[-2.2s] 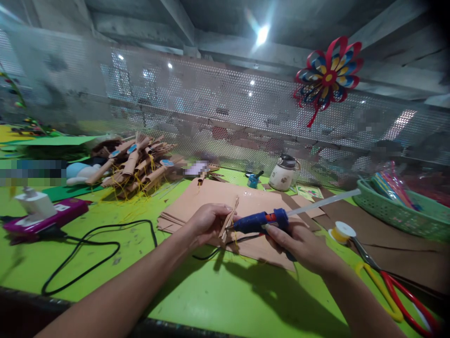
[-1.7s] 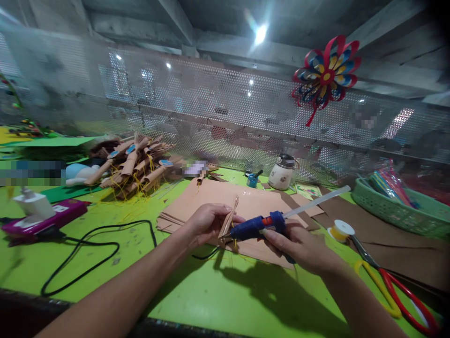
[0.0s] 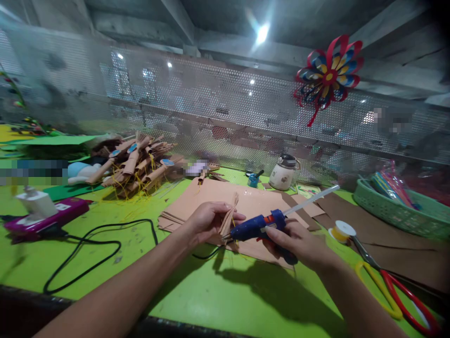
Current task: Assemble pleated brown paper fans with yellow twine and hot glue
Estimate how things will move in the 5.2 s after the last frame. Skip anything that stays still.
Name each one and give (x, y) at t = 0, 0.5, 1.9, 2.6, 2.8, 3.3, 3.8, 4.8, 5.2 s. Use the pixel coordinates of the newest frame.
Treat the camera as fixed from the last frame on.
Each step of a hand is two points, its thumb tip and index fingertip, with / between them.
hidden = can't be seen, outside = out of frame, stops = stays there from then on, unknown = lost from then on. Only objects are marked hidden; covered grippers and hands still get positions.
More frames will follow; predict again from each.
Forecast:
blue hot glue gun: (262, 224) (260, 217) (255, 194) (258, 197) stops
piece of yellow twine: hidden hidden (232, 218) (240, 220) (241, 217) (241, 210) (245, 209) (239, 214) (240, 214)
left hand: (232, 210)/(236, 213) (232, 211)/(235, 212) (228, 203)/(232, 204) (235, 210)/(240, 212) (235, 209)/(241, 210) (231, 202)/(240, 203) (234, 207)/(241, 206) (229, 200)/(239, 202) (230, 202)/(242, 205)
right hand: (266, 231)/(273, 252) (265, 222)/(269, 244) (261, 205)/(260, 194) (254, 214)/(253, 220) (253, 215)/(251, 221) (249, 222)/(244, 232) (255, 219)/(245, 220) (249, 231)/(249, 248) (248, 232)/(250, 250)

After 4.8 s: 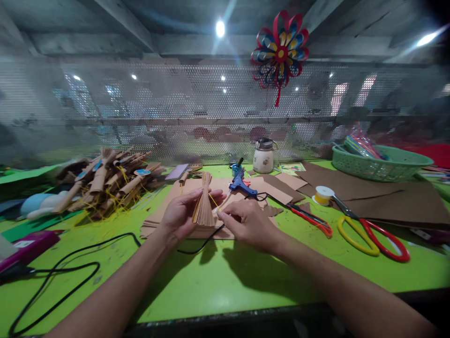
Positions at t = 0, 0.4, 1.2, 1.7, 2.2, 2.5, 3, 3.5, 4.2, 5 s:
pleated brown paper fan: (205, 202) (205, 202) (209, 203) (208, 205) (207, 205) (209, 206) (213, 203) (214, 203) (214, 205) (212, 207)
piece of yellow twine: (214, 202) (214, 202) (217, 204) (217, 210) (216, 211) (217, 211) hidden hidden hidden hidden
left hand: (203, 192)/(213, 191) (204, 193)/(217, 194) (212, 195)/(215, 197) (211, 198)/(213, 200) (208, 198)/(213, 199) (208, 198)/(215, 198) (216, 197)/(218, 198) (217, 199)/(218, 199) (217, 199)/(218, 198) (219, 202)/(214, 201)
right hand: (223, 216)/(227, 232) (222, 217)/(228, 233) (229, 219)/(235, 231) (229, 220)/(234, 233) (228, 222)/(234, 233) (227, 225)/(233, 235) (217, 211)/(225, 222) (215, 219)/(219, 224) (217, 220)/(218, 221) (215, 225)/(216, 221)

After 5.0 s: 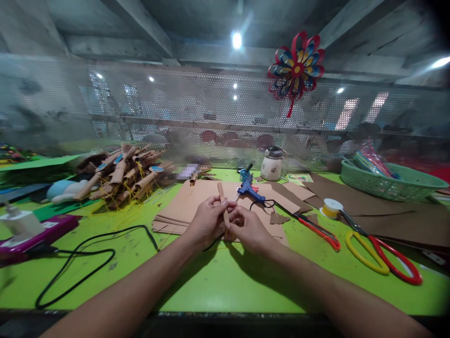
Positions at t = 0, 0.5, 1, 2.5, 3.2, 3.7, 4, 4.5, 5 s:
pleated brown paper fan: (224, 207) (225, 204) (224, 205) (223, 205) (225, 210) (223, 213) (219, 217) (225, 213) (226, 216)
left hand: (231, 203)/(227, 201) (235, 207)/(229, 198) (233, 207)/(227, 199) (230, 198)/(227, 197) (231, 201)/(230, 202) (218, 191)/(223, 197) (217, 190)/(221, 199) (219, 189)/(229, 198) (224, 193)/(232, 198)
right hand: (226, 224)/(227, 221) (227, 224)/(230, 219) (226, 227)/(230, 219) (223, 218)/(226, 224) (224, 214)/(229, 229) (223, 218)/(224, 231) (219, 226)/(221, 236) (224, 219)/(223, 227) (225, 220)/(226, 228)

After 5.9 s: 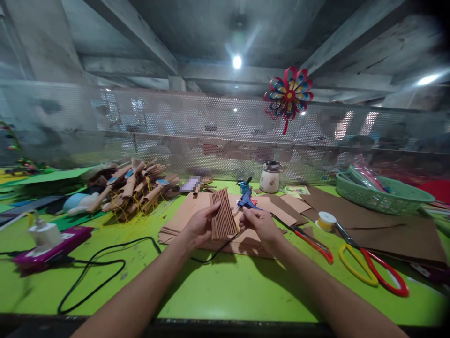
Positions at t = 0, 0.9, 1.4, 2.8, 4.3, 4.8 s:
pleated brown paper fan: (222, 214) (218, 217) (223, 240) (217, 258) (238, 196) (228, 209)
left hand: (222, 205)/(232, 207) (219, 203)/(228, 209) (227, 226)/(240, 236) (233, 244)/(234, 252) (242, 205)/(245, 200) (231, 204)/(234, 208)
right hand: (243, 209)/(240, 223) (239, 216)/(242, 225) (264, 193)/(265, 202) (240, 253)/(232, 243) (247, 204)/(244, 207) (229, 220)/(228, 227)

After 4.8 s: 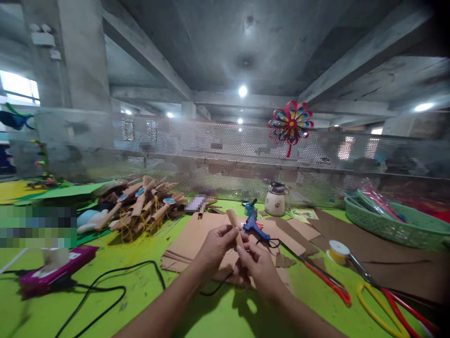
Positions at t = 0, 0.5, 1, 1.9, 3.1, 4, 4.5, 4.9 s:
pleated brown paper fan: (237, 235) (240, 238) (243, 233) (243, 233) (239, 239) (169, 206) (184, 212) (199, 218)
left hand: (240, 229)/(243, 233) (239, 230)/(244, 236) (246, 234)/(249, 233) (244, 233)/(252, 234) (242, 234)/(248, 241) (171, 202)/(179, 201) (181, 205)/(190, 205) (199, 210)/(206, 211)
right hand: (238, 246)/(236, 254) (238, 247)/(238, 260) (244, 246)/(242, 250) (243, 247)/(240, 244) (236, 257)/(234, 255) (271, 224)/(272, 233) (241, 289)/(244, 298) (237, 296)/(239, 304)

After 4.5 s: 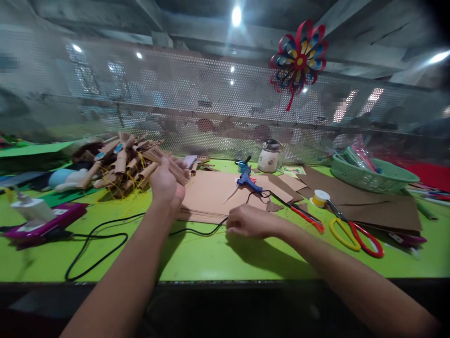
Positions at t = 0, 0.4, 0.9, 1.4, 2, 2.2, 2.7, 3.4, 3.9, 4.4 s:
pleated brown paper fan: (169, 166) (188, 173) (193, 174) (195, 175) (198, 177) (202, 180) (221, 193) (228, 201) stops
left hand: (165, 160)/(175, 159) (187, 164)/(195, 166) (192, 166)/(201, 168) (195, 167)/(203, 170) (199, 170)/(206, 172) (203, 173)/(210, 174) (223, 184)/(230, 188) (233, 192)/(237, 200) stops
right hand: (233, 229)/(236, 235) (230, 234)/(232, 239) (236, 231)/(238, 232) (235, 220)/(234, 223) (228, 229)/(232, 231) (247, 197)/(250, 203) (240, 132)/(240, 135) (226, 171)/(228, 176) (241, 169)/(242, 176) (234, 178)/(237, 185)

